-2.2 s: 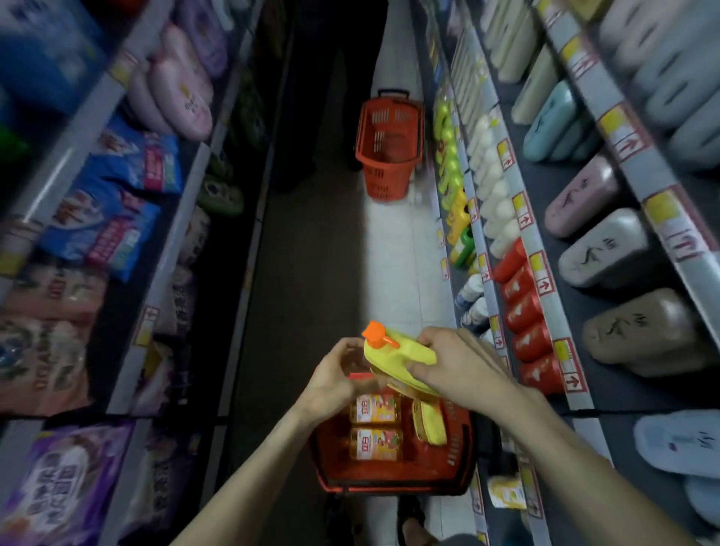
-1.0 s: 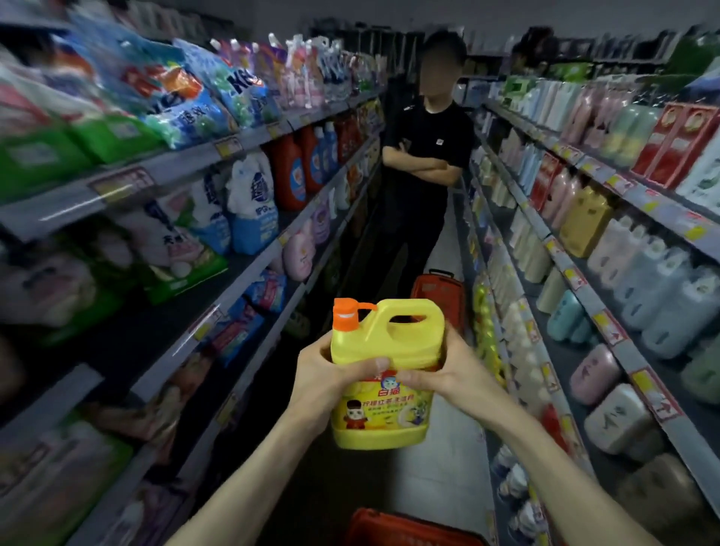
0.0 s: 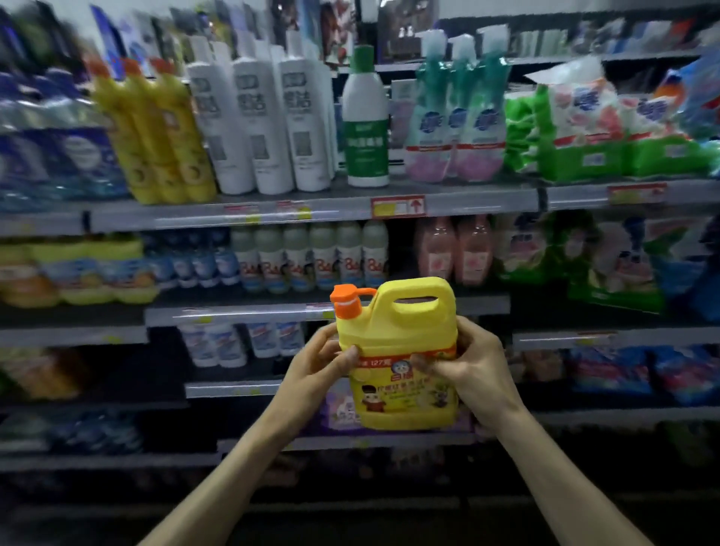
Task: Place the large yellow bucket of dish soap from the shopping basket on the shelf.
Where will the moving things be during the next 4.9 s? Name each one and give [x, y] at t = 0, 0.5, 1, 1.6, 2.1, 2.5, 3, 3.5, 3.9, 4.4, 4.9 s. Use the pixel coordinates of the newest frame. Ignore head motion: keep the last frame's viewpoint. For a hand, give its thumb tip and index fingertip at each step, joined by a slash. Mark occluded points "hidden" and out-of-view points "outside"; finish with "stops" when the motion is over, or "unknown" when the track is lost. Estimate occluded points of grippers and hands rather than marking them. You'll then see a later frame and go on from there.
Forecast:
large yellow dish soap jug with orange pump: [398, 355] [133, 353] outside outside outside outside outside outside outside outside outside
left hand: [354, 350]/[357, 328] [75, 349]/[100, 325] outside outside outside outside outside outside outside outside outside
right hand: [410, 362]/[423, 328] [136, 350]/[166, 317] outside/[6, 312] outside outside outside outside outside outside outside outside

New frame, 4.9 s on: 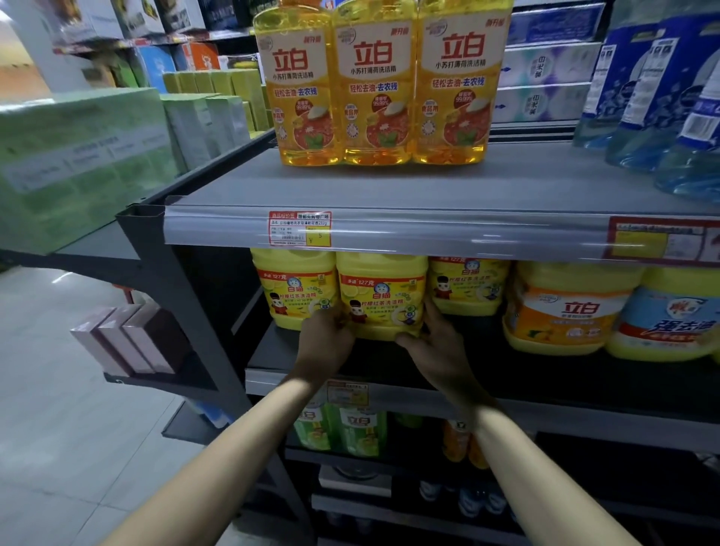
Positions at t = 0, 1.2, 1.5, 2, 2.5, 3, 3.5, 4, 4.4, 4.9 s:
left hand: [349, 328]/[352, 326] [361, 355]/[359, 324] [387, 395]/[389, 359] [603, 517]/[579, 509] outside outside outside unknown
right hand: [394, 337]/[418, 287] [401, 358]/[418, 309] [419, 410]/[437, 362] outside/[661, 521] outside outside outside unknown

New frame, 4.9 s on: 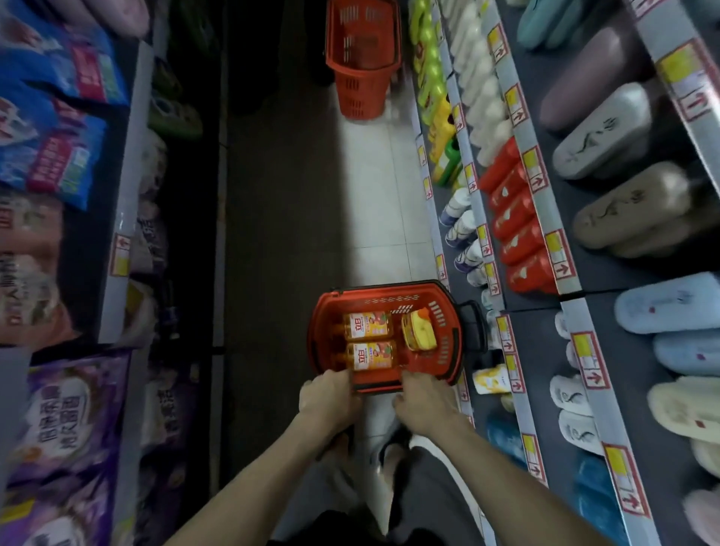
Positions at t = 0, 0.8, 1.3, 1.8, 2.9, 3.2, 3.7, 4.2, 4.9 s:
large yellow dish soap jug with orange pump: [419, 330] [419, 330] [419, 330] [417, 325] [426, 306] [425, 282] [416, 239] [394, 235] [231, 315]
left hand: [366, 389]/[359, 391] [399, 341]/[393, 341] [422, 337]/[423, 347] [416, 332]/[423, 339] [425, 310]/[432, 321] [408, 296]/[407, 290] [392, 266]/[398, 213] [384, 255]/[372, 156] [237, 362]/[108, 302]
right hand: [398, 394]/[403, 386] [421, 347]/[423, 338] [425, 346]/[434, 330] [416, 339]/[422, 339] [423, 312]/[429, 316] [427, 278]/[432, 276] [407, 185]/[449, 214] [408, 120]/[428, 167] [277, 339]/[203, 236]

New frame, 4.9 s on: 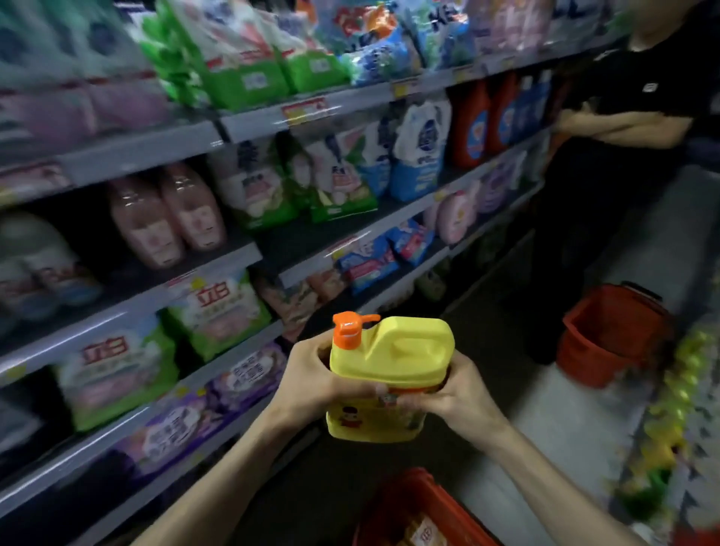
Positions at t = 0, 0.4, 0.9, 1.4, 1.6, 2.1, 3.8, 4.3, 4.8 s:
large yellow dish soap jug with orange pump: [388, 378] [210, 427] outside hidden hidden hidden hidden hidden hidden
left hand: [381, 390]/[372, 338] [187, 445]/[160, 392] outside unknown
right hand: [397, 400]/[406, 344] [226, 435]/[228, 381] outside unknown

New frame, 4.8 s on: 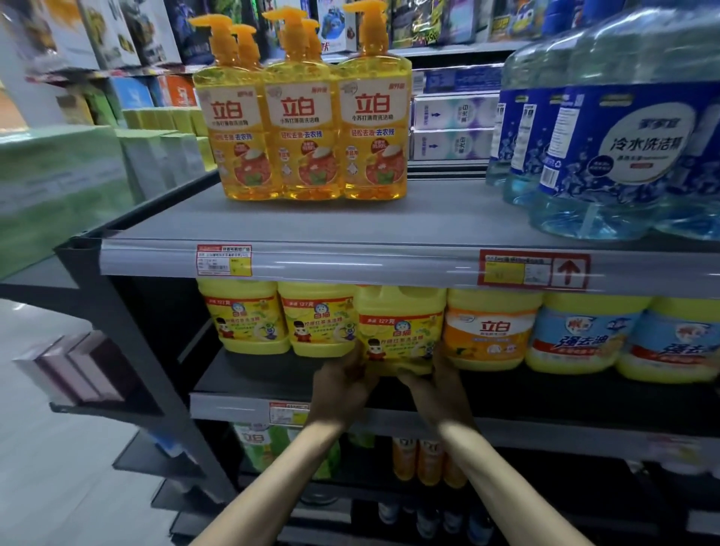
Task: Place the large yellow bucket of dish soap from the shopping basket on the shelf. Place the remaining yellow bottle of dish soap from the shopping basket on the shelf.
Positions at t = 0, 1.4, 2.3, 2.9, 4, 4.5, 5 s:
left hand: [377, 370]/[374, 348] [324, 343]/[291, 317] [487, 468]/[476, 468] outside outside outside outside
right hand: [394, 365]/[426, 334] [375, 352]/[380, 340] [560, 494]/[583, 496] outside unknown

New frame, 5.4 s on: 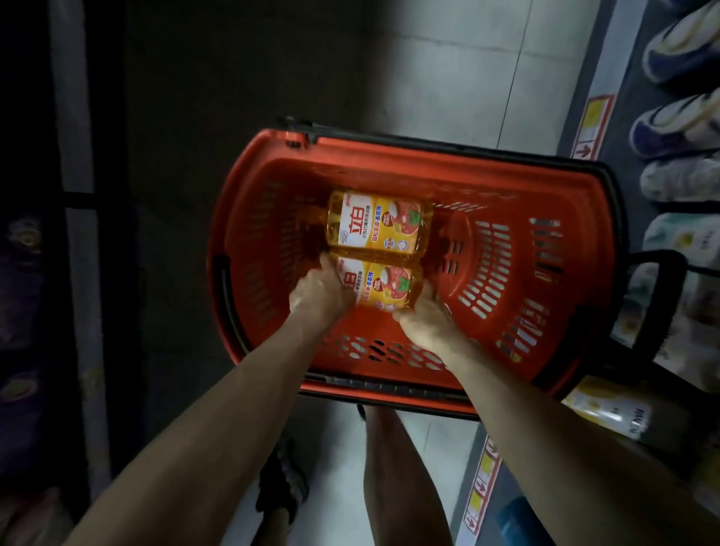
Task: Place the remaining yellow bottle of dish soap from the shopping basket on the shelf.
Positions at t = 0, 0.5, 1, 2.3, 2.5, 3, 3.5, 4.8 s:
amber dish soap pump bottle: [376, 283] [374, 284] [390, 293] hidden hidden hidden hidden hidden
left hand: [351, 288]/[330, 266] [346, 274]/[341, 270] [359, 283]/[342, 250] unknown
right hand: [391, 308]/[420, 275] [380, 294]/[411, 283] [393, 320]/[452, 302] unknown

